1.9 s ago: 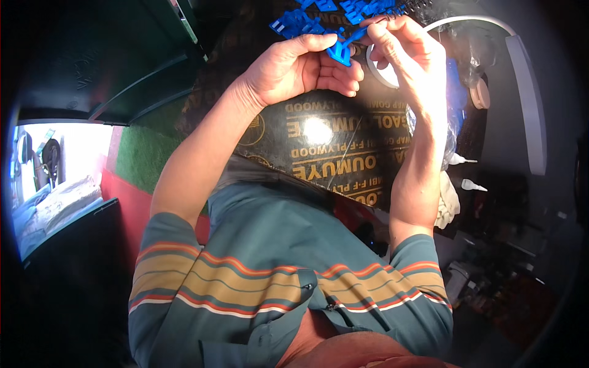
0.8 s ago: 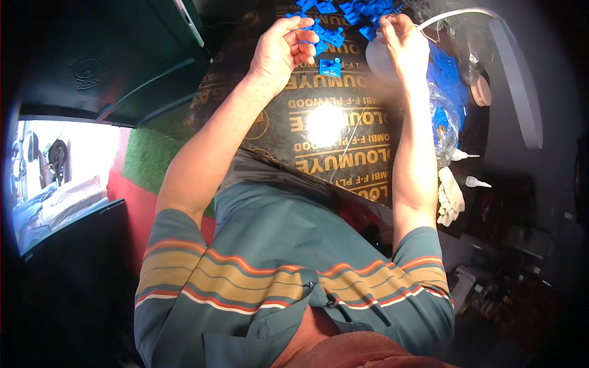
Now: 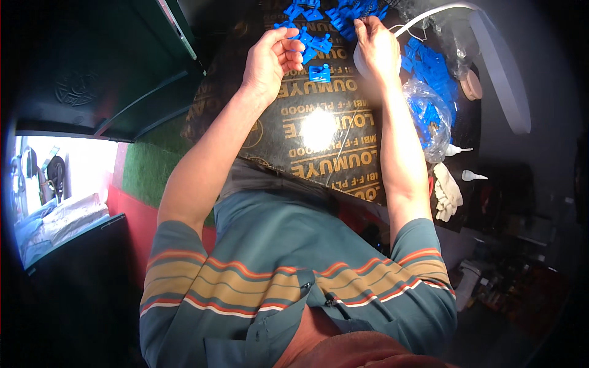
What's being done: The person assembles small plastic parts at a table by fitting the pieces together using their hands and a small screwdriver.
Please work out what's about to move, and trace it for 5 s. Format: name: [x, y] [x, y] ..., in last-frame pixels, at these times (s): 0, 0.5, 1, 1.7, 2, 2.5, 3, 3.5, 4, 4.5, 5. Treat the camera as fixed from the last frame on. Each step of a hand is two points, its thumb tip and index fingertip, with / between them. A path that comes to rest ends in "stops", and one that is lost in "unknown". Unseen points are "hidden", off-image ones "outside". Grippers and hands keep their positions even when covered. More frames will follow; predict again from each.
blue plastic part with stem: [319, 74] [319, 74] [319, 74] [330, 72] [355, 96] [367, 95] [365, 92] [376, 88] [373, 93] [375, 93] [368, 87]
left hand: [282, 30]/[297, 34] [284, 27]/[298, 33] [285, 28]/[299, 33] [329, 74]/[321, 65] [355, 94]/[352, 85] [375, 101]/[376, 83] [364, 88]/[365, 79] [374, 97]/[377, 79] [371, 107]/[375, 83] [376, 98]/[377, 87] [363, 75]/[364, 76]
right hand: [356, 21]/[364, 24] [355, 26]/[363, 24] [368, 29]/[377, 28] [353, 116]/[352, 112] [360, 108]/[361, 101] [378, 100]/[380, 96] [370, 101]/[376, 94] [376, 103]/[383, 95] [379, 103]/[381, 93] [380, 101]/[382, 93] [409, 98]/[400, 93]

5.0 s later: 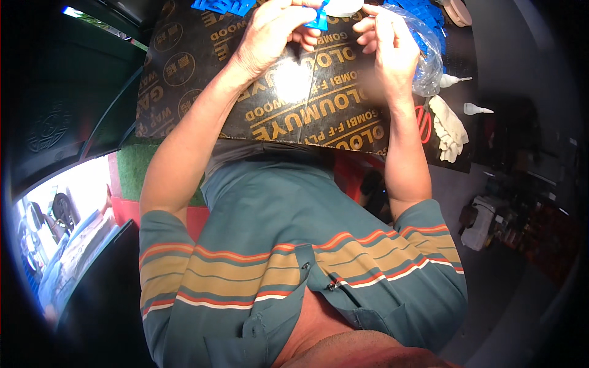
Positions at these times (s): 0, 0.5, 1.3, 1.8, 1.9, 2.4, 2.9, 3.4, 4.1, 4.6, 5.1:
blue plastic part with stem: [318, 19] [302, 8] [278, 3] [283, 5] [285, 5] [290, 11] [279, 13] [281, 11] [284, 10] [293, 17] [286, 14]
small blue-handled screwdriver: hidden hidden [379, 6] [326, 23] [326, 22] [328, 22] [306, 26] [311, 27] [315, 27] [323, 25] [316, 30]
left hand: [310, 8]/[313, 10] [296, 3]/[308, 0] outside outside [272, 0]/outside [282, 0]/outside [285, 13]/[287, 6] [295, 14]/[296, 10] [294, 18]/[293, 1] [300, 24]/[300, 1] [299, 19]/[299, 12]
right hand: [379, 24]/[366, 20] [420, 26]/[416, 23] [389, 18]/[390, 9] [334, 40]/[332, 21] [335, 41]/[333, 22] [337, 39]/[335, 22] [321, 51]/[317, 27] [328, 49]/[318, 28] [328, 47]/[318, 21] [332, 43]/[326, 21] [334, 48]/[321, 27]

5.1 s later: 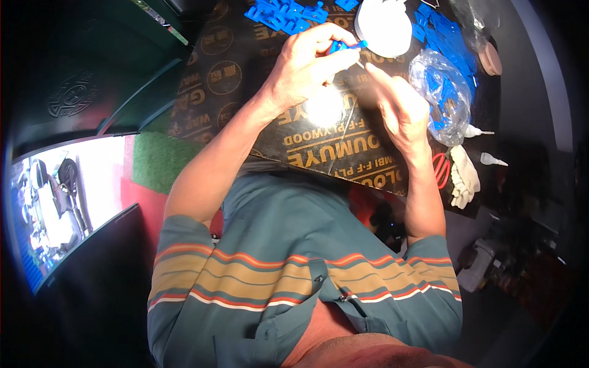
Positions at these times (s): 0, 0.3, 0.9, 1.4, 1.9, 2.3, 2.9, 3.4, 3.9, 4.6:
blue plastic part with stem: [341, 48] [344, 53] [337, 50] [341, 54] [343, 58] [339, 47] [344, 65] [336, 67] stops
small blue-handled screwdriver: [364, 68] [360, 69] [368, 74] [365, 75] [364, 75] [377, 76] [382, 62] hidden hidden hidden
left hand: [353, 57]/[353, 48] [346, 47]/[352, 49] [334, 35]/[351, 48] [343, 44]/[349, 50] [345, 47]/[349, 52] [340, 39]/[344, 42] [353, 75]/[352, 67] [343, 84]/[345, 68] [347, 88]/[350, 69] [340, 80]/[348, 63]
right hand: [377, 89]/[371, 67] [376, 87]/[367, 67] [373, 91]/[374, 70] [368, 91]/[368, 71] [373, 92]/[365, 71] [379, 87]/[377, 70] [386, 82]/[385, 66] [353, 65]/[354, 59] [355, 70]/[356, 63] [351, 75]/[354, 65]

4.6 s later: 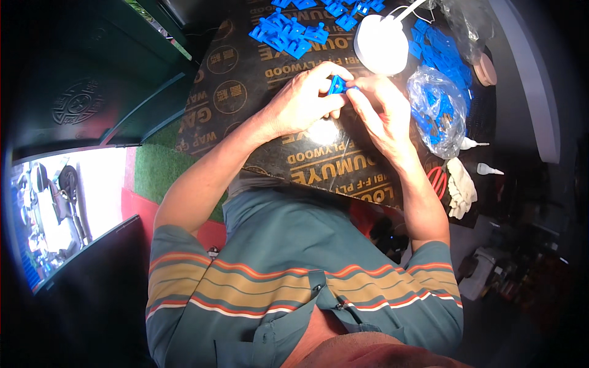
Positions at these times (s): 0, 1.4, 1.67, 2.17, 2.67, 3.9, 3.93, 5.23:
blue plastic part with stem: [338, 86] [339, 87] [339, 87] [345, 83] [324, 95] [324, 111] [322, 110] [331, 92]
left hand: [341, 100]/[348, 83] [342, 99]/[349, 84] [344, 99]/[349, 84] [336, 88]/[334, 67] [407, 286]/[424, 277] [375, 364]/[391, 354] [377, 360]/[394, 350] [345, 81]/[357, 71]
right hand: [352, 95]/[354, 85] [350, 92]/[351, 86] [352, 91]/[352, 87] [353, 88]/[357, 82] [334, 98]/[345, 95] [334, 105]/[337, 97] [331, 106]/[335, 97] [333, 94]/[342, 85]

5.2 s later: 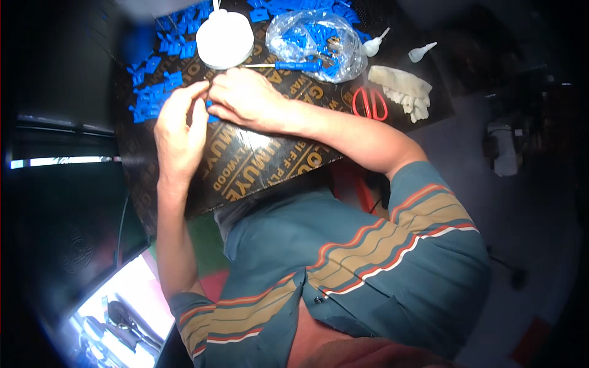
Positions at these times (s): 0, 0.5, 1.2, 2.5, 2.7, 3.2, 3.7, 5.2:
blue plastic part with stem: [212, 112] [210, 106] [206, 104] [224, 108] [225, 108] [224, 112] [222, 110] [217, 94]
left hand: [201, 101]/[204, 86] [212, 111]/[209, 90] [210, 111]/[206, 99] [219, 109]/[212, 102] [221, 108]/[214, 102] [217, 106]/[219, 108] [208, 108]/[220, 105] [213, 106]/[217, 95]
right hand: [214, 112]/[215, 100] [215, 109]/[219, 96] [213, 108]/[215, 96] [222, 93]/[221, 96] [223, 92]/[220, 93] [222, 93]/[213, 88] [223, 93]/[214, 85] [230, 77]/[224, 73]

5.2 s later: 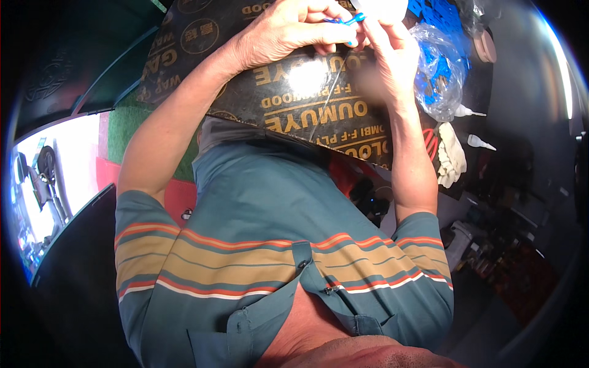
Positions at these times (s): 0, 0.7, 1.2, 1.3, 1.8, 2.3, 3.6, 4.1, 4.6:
left hand: [345, 34]/[351, 29] [342, 31]/[351, 27] [325, 10]/[354, 28] [328, 14]/[351, 29] [332, 45]/[344, 28] [337, 52]/[345, 29] [345, 46]/[344, 17] [337, 47]/[349, 17] [350, 49]/[353, 24]

